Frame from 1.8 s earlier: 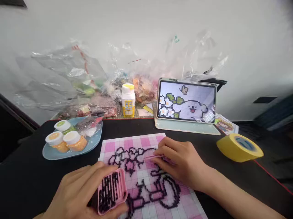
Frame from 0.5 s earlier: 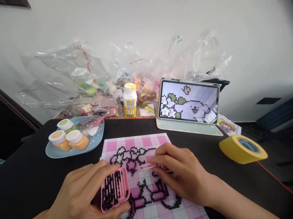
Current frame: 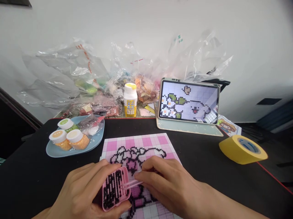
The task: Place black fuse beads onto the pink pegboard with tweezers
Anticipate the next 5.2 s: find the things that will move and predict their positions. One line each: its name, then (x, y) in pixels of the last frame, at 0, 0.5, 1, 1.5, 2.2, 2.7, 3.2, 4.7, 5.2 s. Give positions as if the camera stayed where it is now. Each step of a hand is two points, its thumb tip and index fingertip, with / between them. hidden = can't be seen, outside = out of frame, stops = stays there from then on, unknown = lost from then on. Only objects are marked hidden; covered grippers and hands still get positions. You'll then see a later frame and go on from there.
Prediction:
pink tweezers: (135, 183) (135, 182) (148, 166) (159, 155) (159, 157) (159, 158) (160, 154) (159, 155) (160, 158)
right hand: (148, 180)/(136, 179) (146, 181)/(136, 179) (160, 166)/(150, 163) (161, 156)/(160, 155) (158, 156)/(159, 158) (158, 157)/(159, 159) (158, 154)/(161, 155) (158, 155)/(159, 156) (157, 158)/(159, 160)

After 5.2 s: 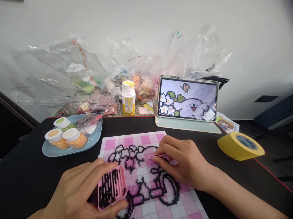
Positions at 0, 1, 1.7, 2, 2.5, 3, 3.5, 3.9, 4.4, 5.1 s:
pink tweezers: (157, 156) (157, 155) (157, 155) (157, 156) (157, 156) (157, 157) (157, 157) (157, 157) (138, 182) (133, 185)
right hand: (155, 156)/(157, 158) (155, 155)/(157, 155) (155, 155)/(157, 156) (155, 155)/(157, 156) (156, 156)/(158, 157) (155, 157)/(156, 157) (155, 157)/(156, 157) (156, 156)/(156, 156) (146, 181)/(139, 178) (142, 181)/(134, 182)

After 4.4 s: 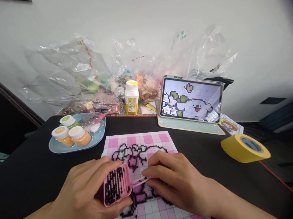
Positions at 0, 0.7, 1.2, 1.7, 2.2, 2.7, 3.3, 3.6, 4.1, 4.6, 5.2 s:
pink tweezers: (142, 180) (137, 183) (159, 157) (160, 158) (160, 157) (159, 157) (159, 158) (143, 172) (139, 168) (137, 167) (156, 155)
right hand: (150, 179)/(143, 176) (146, 179)/(138, 180) (162, 159)/(158, 157) (161, 156)/(161, 158) (160, 157)/(161, 159) (161, 156)/(160, 157) (161, 156)/(159, 156) (156, 170)/(144, 168) (151, 168)/(139, 166) (150, 169)/(138, 165) (161, 155)/(158, 153)

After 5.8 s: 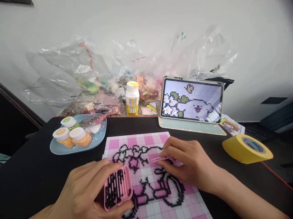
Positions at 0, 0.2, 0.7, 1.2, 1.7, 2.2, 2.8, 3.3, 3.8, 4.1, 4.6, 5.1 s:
pink tweezers: (162, 159) (162, 159) (161, 160) (156, 164) (144, 176) (142, 177) (140, 175) (143, 173) (142, 172) (141, 170) (162, 154) (162, 160)
right hand: (160, 158)/(162, 159) (160, 158)/(162, 159) (160, 158)/(161, 159) (158, 164)/(157, 162) (154, 175)/(145, 173) (151, 176)/(142, 175) (150, 173)/(141, 172) (151, 172)/(143, 172) (150, 170)/(142, 168) (149, 170)/(140, 168) (165, 153)/(165, 154) (162, 159)/(164, 159)

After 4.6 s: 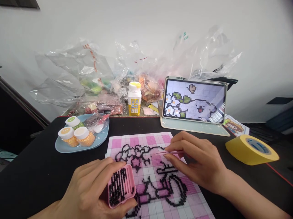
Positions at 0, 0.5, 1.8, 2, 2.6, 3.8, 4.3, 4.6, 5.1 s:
pink tweezers: (165, 153) (164, 159) (148, 179) (147, 181) (141, 186) (164, 150) (163, 153) stops
right hand: (168, 152)/(167, 153) (164, 158)/(167, 159) (155, 176)/(149, 175) (153, 179)/(148, 178) (152, 183)/(143, 183) (165, 149)/(168, 152) (163, 152)/(164, 154) stops

